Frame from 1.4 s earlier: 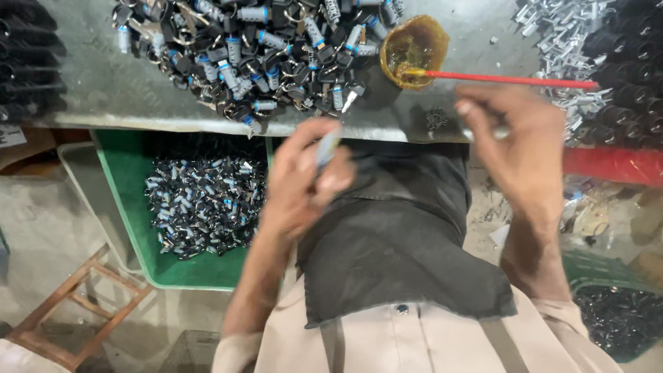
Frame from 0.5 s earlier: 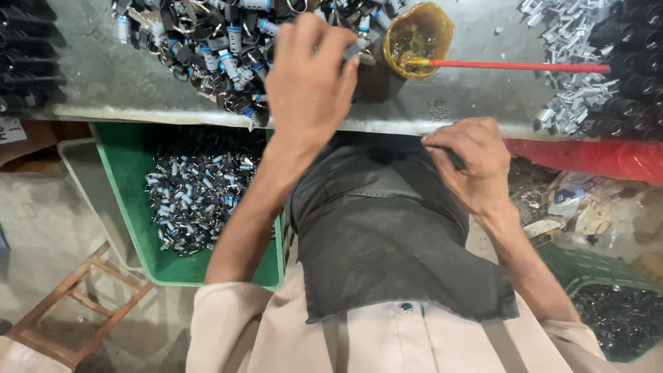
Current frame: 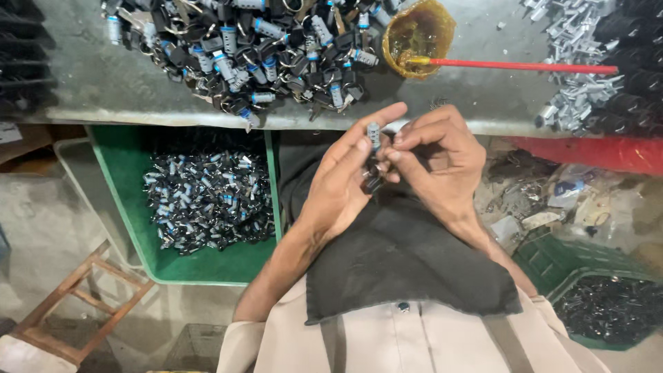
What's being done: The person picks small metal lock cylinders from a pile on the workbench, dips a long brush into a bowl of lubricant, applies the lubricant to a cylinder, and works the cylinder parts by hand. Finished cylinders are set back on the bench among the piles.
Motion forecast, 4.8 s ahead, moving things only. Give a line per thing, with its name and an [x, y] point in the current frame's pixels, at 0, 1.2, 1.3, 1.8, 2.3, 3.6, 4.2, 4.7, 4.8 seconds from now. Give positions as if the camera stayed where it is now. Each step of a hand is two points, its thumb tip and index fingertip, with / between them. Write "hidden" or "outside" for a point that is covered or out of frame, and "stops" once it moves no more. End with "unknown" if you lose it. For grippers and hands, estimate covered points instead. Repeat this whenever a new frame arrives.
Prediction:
long red-handled brush: [512, 65] [501, 76] [522, 78] [514, 68] stops
grey and blue lock cylinder with keys: [374, 139] [386, 88] [383, 80] [366, 115] hidden hidden hidden hidden hidden
grey and blue lock cylinder with keys: [364, 57] [364, 57] [364, 57] [364, 57] [364, 57] [397, 124] [399, 129] stops
left hand: [366, 137]/[392, 116] [367, 96]/[380, 89] [363, 89]/[378, 82] [351, 115]/[374, 95] [333, 109]/[329, 87] [389, 136]/[402, 122] [387, 140]/[405, 128] stops
right hand: [394, 149]/[407, 144] [494, 74]/[507, 66] [518, 75]/[524, 70] [492, 82]/[496, 68] [430, 144]/[429, 120] [406, 143]/[419, 135] [407, 144]/[422, 136] [404, 145]/[417, 139] [400, 146]/[416, 137]

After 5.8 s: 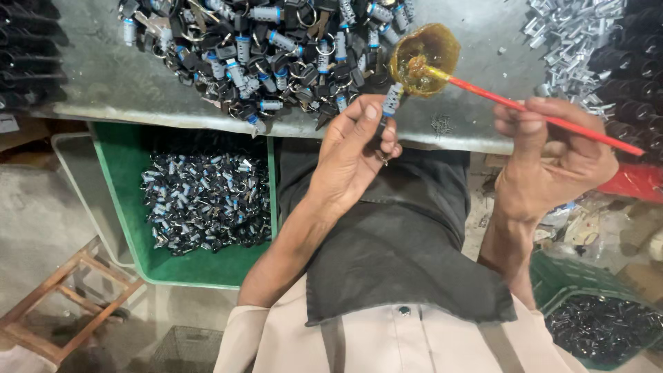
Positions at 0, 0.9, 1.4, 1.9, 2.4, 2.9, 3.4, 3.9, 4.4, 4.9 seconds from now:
long red-handled brush: [532, 111] [506, 88] stops
grey and blue lock cylinder with keys: hidden hidden [356, 130] [398, 155] [383, 134] [382, 115] [383, 109] [382, 111] [385, 140] [386, 147]
right hand: [529, 103]/[535, 95] [439, 165]/[445, 146] [439, 153]/[436, 141] [433, 149]/[434, 142] [430, 142]/[437, 135] [395, 112]/[408, 108] [416, 94]/[414, 115] [397, 122]/[406, 117] [395, 150]/[405, 144] [395, 156]/[404, 147]

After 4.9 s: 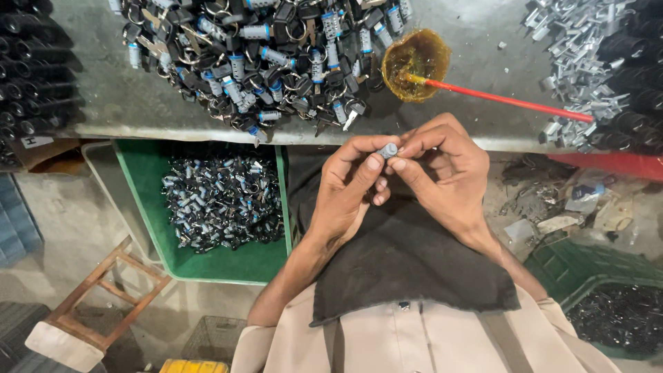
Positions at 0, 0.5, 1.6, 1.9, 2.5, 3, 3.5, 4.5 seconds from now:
long red-handled brush: [499, 98] [499, 98] [499, 98] [499, 98] [499, 98] [499, 98] [519, 112] [495, 82]
grey and blue lock cylinder with keys: [387, 151] [391, 135] hidden hidden hidden hidden hidden hidden
grey and blue lock cylinder with keys: hidden hidden hidden hidden [387, 155] [387, 132] [391, 99] hidden
left hand: [376, 159]/[388, 145] [374, 152]/[384, 134] [306, 113]/[317, 90] unknown
right hand: [397, 160]/[406, 151] [475, 121]/[507, 96] [405, 156]/[400, 129] [406, 156]/[401, 138] [398, 165]/[406, 157] [480, 107]/[510, 90] [540, 105]/[541, 103] [438, 155]/[437, 137]

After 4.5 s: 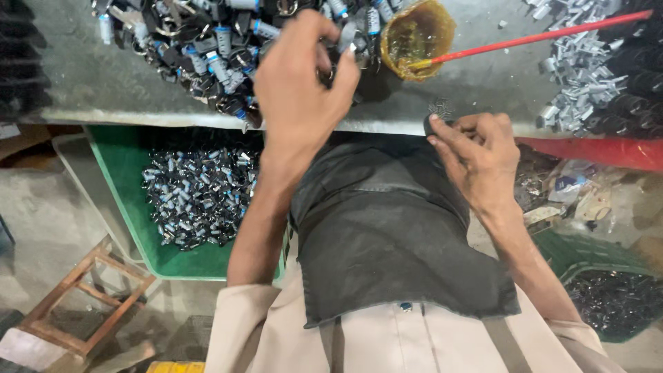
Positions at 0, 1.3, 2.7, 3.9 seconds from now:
grey and blue lock cylinder with keys: [347, 38] [393, 143] [398, 148] hidden
left hand: [344, 52]/[325, 44] [384, 148]/[399, 135] [380, 150]/[398, 138] [341, 32]/[321, 37]
right hand: [433, 142]/[433, 122] [404, 154]/[413, 147] [429, 143]/[470, 95] [473, 92]/[474, 77]

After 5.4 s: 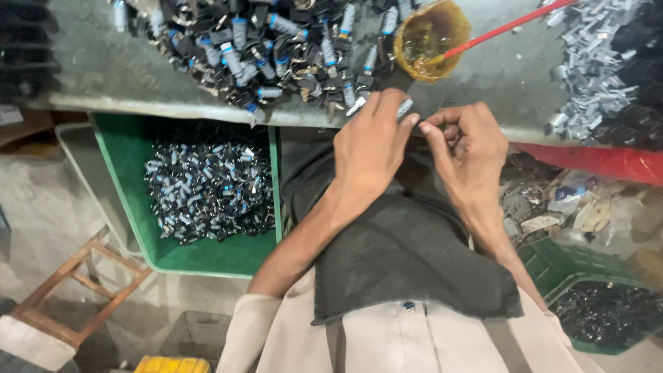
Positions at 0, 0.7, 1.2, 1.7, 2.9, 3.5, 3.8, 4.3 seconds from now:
long red-handled brush: [502, 29] [502, 29] [519, 23] [568, 62] [525, 84] [525, 84] [525, 84] [555, 88]
grey and blue lock cylinder with keys: [403, 108] [405, 133] [398, 86] [400, 82] hidden hidden hidden hidden
grey and blue lock cylinder with keys: [370, 59] [370, 59] [370, 59] [370, 59] [384, 121] [397, 132] [399, 147] [400, 70]
left hand: [411, 117]/[405, 101] [397, 139]/[413, 128] [381, 97]/[392, 89] [376, 96]/[394, 83] [370, 117]/[392, 118] [388, 145]/[401, 130] [388, 148]/[405, 136] [377, 83]/[396, 77]
right hand: [425, 127]/[437, 123] [413, 142]/[427, 133] [529, 34]/[546, 21] [555, 63]/[558, 57] [414, 141]/[419, 131] [408, 143]/[417, 135] [420, 148]/[446, 115] [562, 87]/[563, 81]

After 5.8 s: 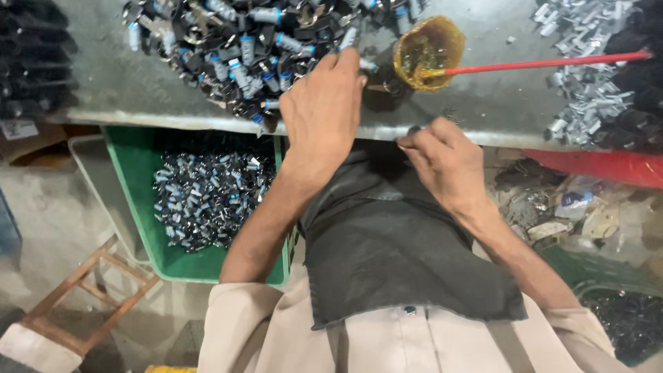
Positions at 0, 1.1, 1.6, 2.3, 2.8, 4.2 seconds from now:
long red-handled brush: [537, 64] [537, 64] [537, 64] [543, 92] [534, 65] [534, 65]
grey and blue lock cylinder with keys: [367, 65] [390, 142] [391, 129] [397, 97] hidden hidden
left hand: [360, 81]/[350, 70] [382, 153]/[396, 139] [378, 140]/[385, 125] [374, 105]/[391, 97] [329, 125]/[318, 116] [344, 107]/[328, 97]
right hand: [405, 149]/[407, 140] [400, 154]/[410, 146] [494, 93]/[527, 58] [559, 87]/[559, 80] [457, 108]/[462, 88] [434, 147]/[437, 138]

